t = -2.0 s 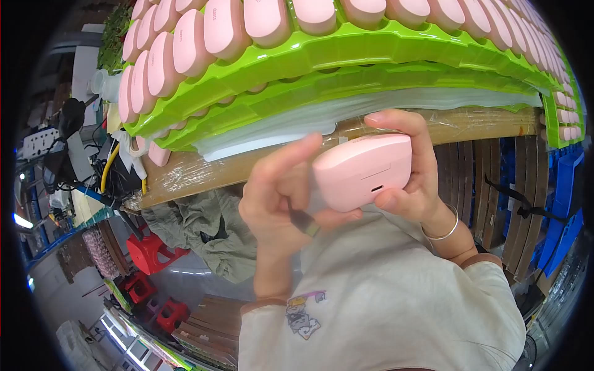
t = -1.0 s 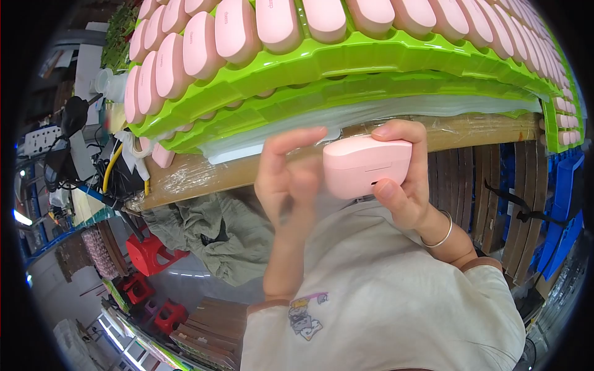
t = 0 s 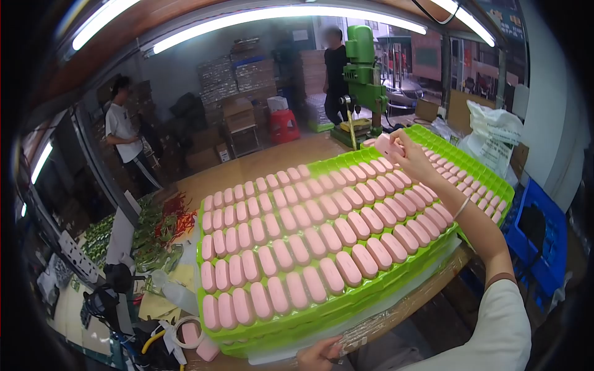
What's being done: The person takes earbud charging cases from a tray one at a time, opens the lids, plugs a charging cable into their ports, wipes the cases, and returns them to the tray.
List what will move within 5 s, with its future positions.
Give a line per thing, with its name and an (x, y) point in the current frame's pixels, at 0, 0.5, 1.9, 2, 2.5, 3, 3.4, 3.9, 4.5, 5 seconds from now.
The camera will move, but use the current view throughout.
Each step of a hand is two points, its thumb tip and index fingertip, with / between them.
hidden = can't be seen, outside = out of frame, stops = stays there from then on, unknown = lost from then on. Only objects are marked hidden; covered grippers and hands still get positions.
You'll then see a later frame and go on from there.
pink earbud charging case: (386, 146) (367, 143) hidden hidden hidden hidden hidden hidden hidden hidden
short black charging cable: (332, 359) hidden hidden hidden (346, 364) (353, 370) (351, 369) stops
right hand: (391, 155)/(393, 143) (368, 144)/(367, 140) unknown

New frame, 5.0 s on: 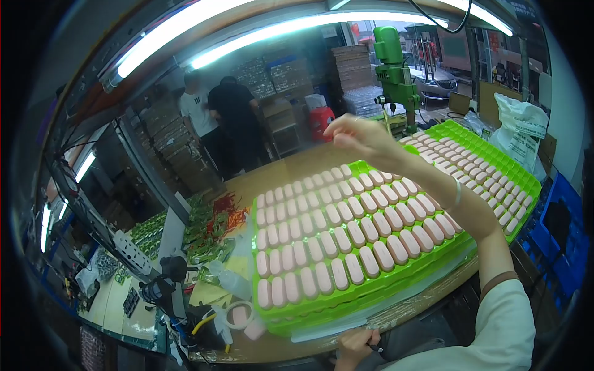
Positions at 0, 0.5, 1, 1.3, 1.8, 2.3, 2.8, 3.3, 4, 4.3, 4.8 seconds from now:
pink earbud charging case: (346, 171) (343, 170) (378, 316) (358, 326) (358, 325) (359, 324) stops
short black charging cable: (375, 348) (374, 345) (343, 347) (338, 341) (337, 342) (341, 350) (345, 348) (348, 349) (374, 348) (385, 348) (349, 342)
left hand: (375, 329)/(369, 337) (373, 326)/(367, 336) (351, 333)/(340, 316) (345, 325)/(338, 321) (339, 325)/(336, 324) (347, 334)/(325, 325) (357, 334)/(326, 322) (361, 336)/(347, 324) (378, 330)/(357, 316) (389, 331)/(367, 316) (363, 332)/(340, 317)
right hand: (343, 141)/(337, 131) (343, 169)/(341, 167) (382, 316)/(370, 296) (365, 324)/(358, 310) (364, 329)/(361, 303) (366, 328)/(363, 301) (365, 329)/(362, 301) (366, 329)/(363, 299) (363, 327)/(358, 303) (364, 326)/(360, 305) (366, 326)/(361, 300)

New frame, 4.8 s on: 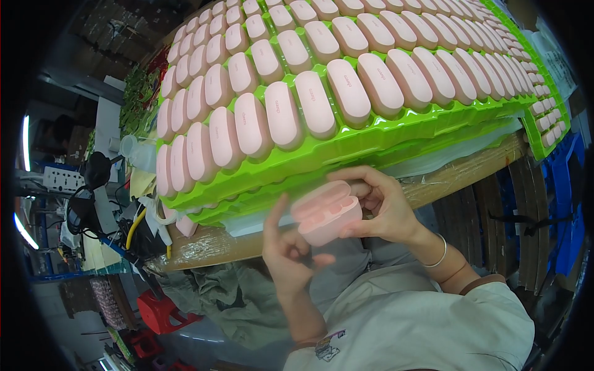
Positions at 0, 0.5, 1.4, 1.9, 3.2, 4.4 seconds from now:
pink earbud charging case: (328, 213) (329, 219) (326, 222) (328, 221) (325, 219) (338, 226)
short black charging cable: (307, 261) (299, 265) (298, 268) (302, 267) (296, 255) hidden
left hand: (334, 243)/(292, 205) (332, 242)/(288, 205) (327, 241)/(288, 206) (329, 240)/(283, 203) (314, 257)/(274, 221) (330, 246)/(317, 242)
right hand: (340, 233)/(332, 173) (338, 241)/(329, 191) (340, 237)/(326, 197) (343, 232)/(331, 176) (337, 241)/(325, 189) (340, 243)/(327, 211)

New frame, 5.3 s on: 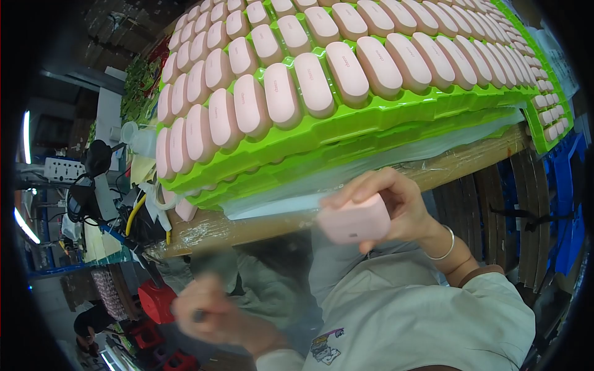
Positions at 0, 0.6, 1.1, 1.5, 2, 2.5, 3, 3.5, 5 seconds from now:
pink earbud charging case: (355, 221) (332, 209) (325, 203) (323, 202) (326, 200) (325, 200) (419, 193) hidden hidden
short black charging cable: (200, 315) (256, 265) (292, 232) (287, 236) (281, 240) (284, 242) hidden hidden (297, 234)
left hand: (217, 316)/(210, 297) (338, 230)/(300, 199) (328, 234)/(283, 186) (307, 206)/(293, 182) (328, 223)/(287, 180) (326, 223)/(285, 184) (337, 229)/(294, 184) (323, 203)/(301, 181) (310, 207)/(308, 195)
right hand: (356, 241)/(349, 192) (344, 242)/(333, 179) (327, 222)/(322, 171) (325, 226)/(323, 179) (329, 224)/(324, 170) (327, 224)/(324, 169) (429, 202)/(417, 167) unknown

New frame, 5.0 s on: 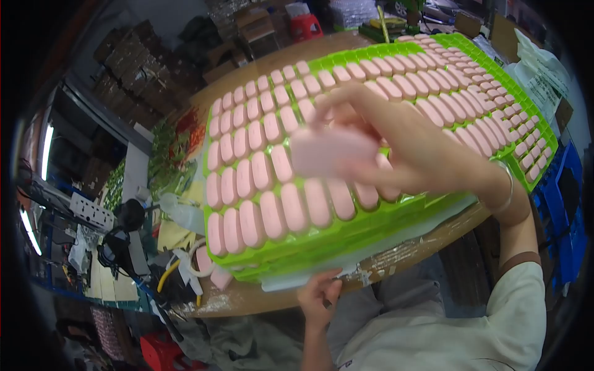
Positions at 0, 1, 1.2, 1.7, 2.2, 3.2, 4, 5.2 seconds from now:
pink earbud charging case: (334, 154) (345, 277) (343, 276) (343, 272) (344, 285) (342, 283) (339, 282) (337, 280)
short black charging cable: (326, 300) (318, 314) (317, 313) (312, 306) (326, 333) (314, 315) stops
left hand: (335, 280)/(333, 271) (341, 290)/(325, 274) (337, 290)/(325, 274) (329, 304)/(316, 286) (350, 310)/(326, 297) (345, 305)/(319, 286) (341, 299)/(311, 275) (342, 301)/(309, 272)
right hand: (346, 164)/(322, 126) (372, 253)/(340, 260) (378, 260)/(340, 256) (348, 291)/(342, 247) (352, 303)/(340, 267) (348, 302)/(336, 253) (346, 289)/(336, 263) unknown

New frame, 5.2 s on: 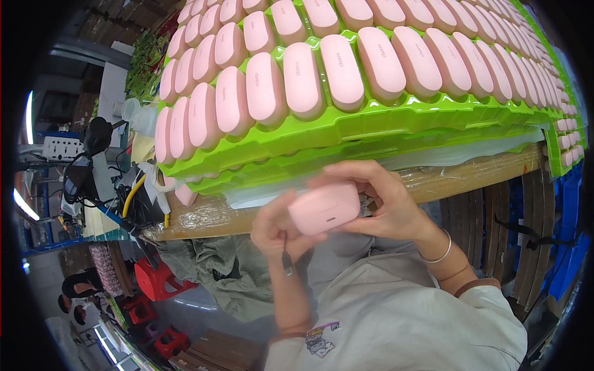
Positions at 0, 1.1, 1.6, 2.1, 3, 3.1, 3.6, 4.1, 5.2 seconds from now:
pink earbud charging case: (325, 208) hidden outside hidden hidden hidden hidden hidden hidden
pink earbud charging case: hidden outside outside outside (322, 212) (323, 212) (325, 209) (324, 206) (332, 216)
short black charging cable: (286, 258) (301, 255) (299, 248) (298, 249) (286, 251) (285, 254) (288, 254) (284, 255) (276, 249)
left hand: (327, 239)/(286, 190) (325, 217)/(306, 189) (321, 214)/(313, 196) (319, 211)/(313, 198) (318, 231)/(306, 201) (325, 233)/(305, 201) (329, 229)/(304, 197) (313, 232)/(302, 206) (295, 231)/(307, 212)

